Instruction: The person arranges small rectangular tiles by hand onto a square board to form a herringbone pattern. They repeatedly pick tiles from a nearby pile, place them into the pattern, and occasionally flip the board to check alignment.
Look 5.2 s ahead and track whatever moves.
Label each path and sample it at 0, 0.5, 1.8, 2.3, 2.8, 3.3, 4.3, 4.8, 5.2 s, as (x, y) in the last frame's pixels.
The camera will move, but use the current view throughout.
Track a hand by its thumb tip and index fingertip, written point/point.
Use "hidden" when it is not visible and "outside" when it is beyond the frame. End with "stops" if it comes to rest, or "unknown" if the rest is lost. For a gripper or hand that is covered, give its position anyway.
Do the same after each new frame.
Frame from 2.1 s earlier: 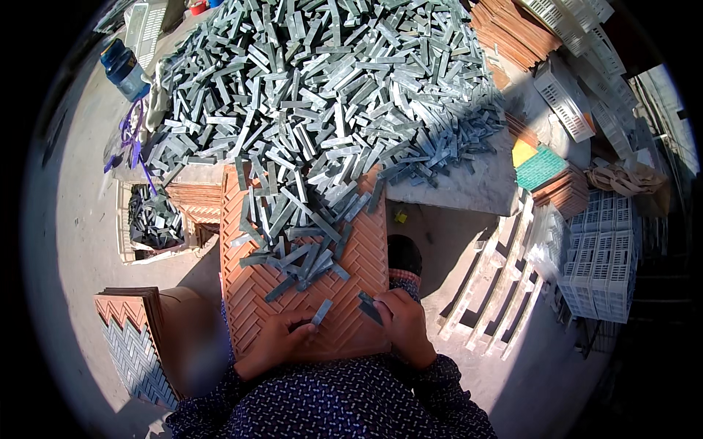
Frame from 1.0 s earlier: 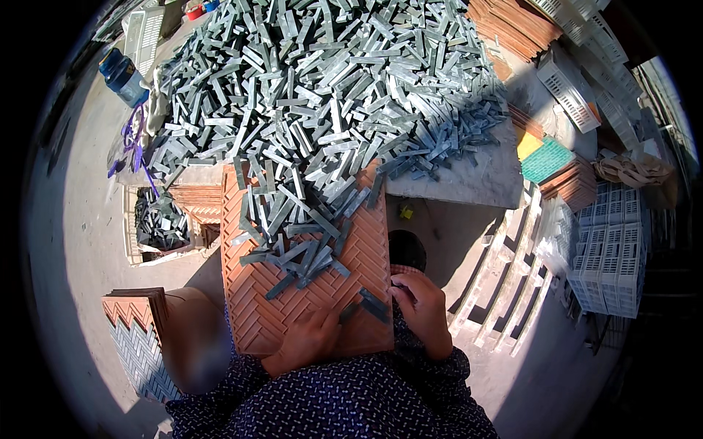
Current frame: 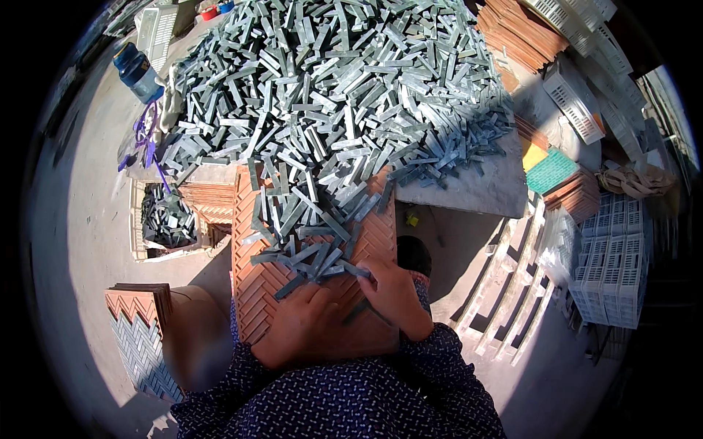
gray rectangular tile: (356, 270) (376, 310) (381, 302) stops
gray-green rectangular tile: (328, 273) (362, 304) (343, 310) (354, 302) stops
blue-gray rectangular tile: hidden (328, 283) (328, 283) (328, 283) (325, 281) (385, 289) (376, 291) stops
dark gray-green rectangular tile: hidden hidden hidden hidden (307, 281) (342, 289) (356, 289) stops
left hand: (334, 312)/(333, 300) (346, 334)/(350, 320) (334, 328)/(330, 312) (346, 319)/(340, 309) (321, 307)/(320, 295) (333, 301)/(332, 288) (349, 306)/(351, 291) (349, 306)/(352, 287) (342, 310)/(348, 290)
right hand: (361, 277)/(361, 265) (375, 313)/(374, 311) (400, 306)/(401, 298) (398, 301)/(399, 294) (341, 292)/(337, 277) (396, 295)/(395, 287) (381, 300)/(384, 290) stops

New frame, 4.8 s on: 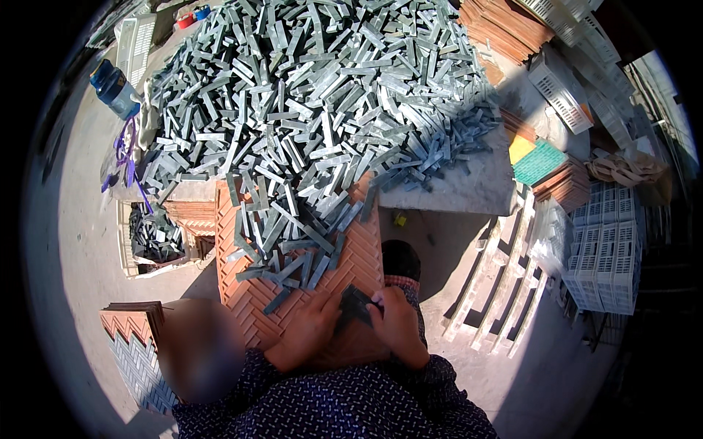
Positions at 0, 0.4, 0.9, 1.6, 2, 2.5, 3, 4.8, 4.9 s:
blue-gray rectangular tile: (319, 272) (319, 272) (319, 272) (368, 281) (370, 288) (368, 292) (366, 290) hidden hidden
gray rectangular tile: (306, 269) (306, 269) (308, 264) (331, 284) (331, 286) (336, 291) (343, 291) stops
left hand: (338, 315)/(340, 296) (332, 320)/(336, 300) (324, 294)/(321, 283) (318, 299)/(316, 288) (319, 304)/(318, 296) (324, 305)/(325, 293) (330, 301)/(334, 284) (325, 311)/(327, 301) (323, 311)/(325, 302)
right hand: (371, 305)/(377, 299) (373, 308)/(377, 300) (359, 268)/(363, 256) (381, 289)/(377, 278) (384, 294)/(384, 285) (376, 302)/(379, 289) (373, 297)/(375, 286) stops

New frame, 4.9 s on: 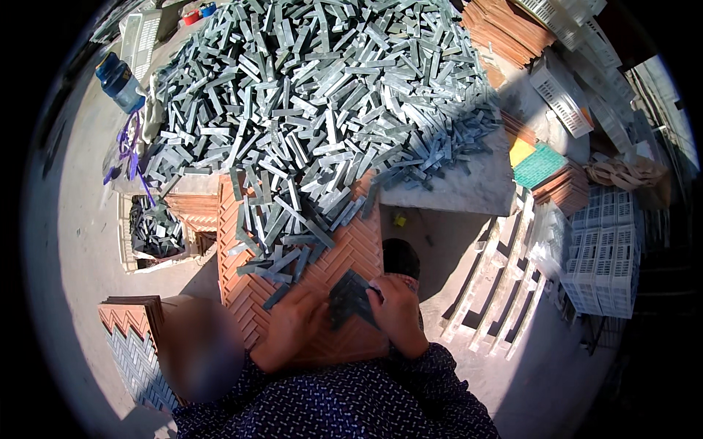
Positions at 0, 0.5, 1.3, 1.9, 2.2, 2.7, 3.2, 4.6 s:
gray-green rectangular tile: (319, 234) (319, 234) (371, 280) (365, 274) (362, 271) hidden hidden (366, 270)
left hand: (323, 307)/(325, 298) (328, 298)/(329, 288) (327, 290)/(325, 277) (332, 288)/(333, 274) (333, 281)/(335, 267) (332, 287)/(333, 274) (332, 290)/(337, 271) (334, 284)/(328, 274)
right hand: (369, 290)/(372, 284) (366, 279)/(372, 274) (379, 294)/(382, 279) (371, 281)/(375, 274) (361, 266)/(364, 260) (354, 261)/(356, 257) (349, 256)/(353, 246) (377, 269)/(379, 260)

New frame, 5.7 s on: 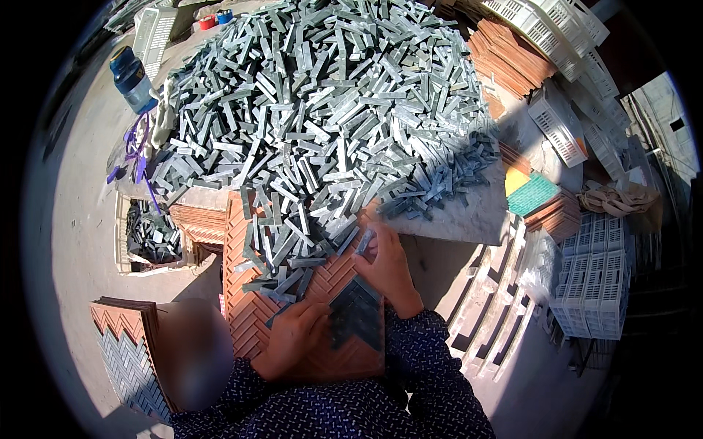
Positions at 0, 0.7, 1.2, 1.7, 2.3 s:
pale gray rectangular tile: (364, 243) (368, 274) stops
gray rectangular tile: (346, 240) (347, 237) (339, 275) (336, 274) (340, 280)
left hand: (324, 321)/(326, 311) (343, 261)/(335, 258) (331, 290)/(324, 286) (327, 289)/(324, 280) (329, 294)/(329, 290)
right hand: (355, 254)/(368, 225) (378, 285)/(377, 277) (375, 282)/(375, 277) (352, 272)/(349, 261) (364, 247)/(362, 237)

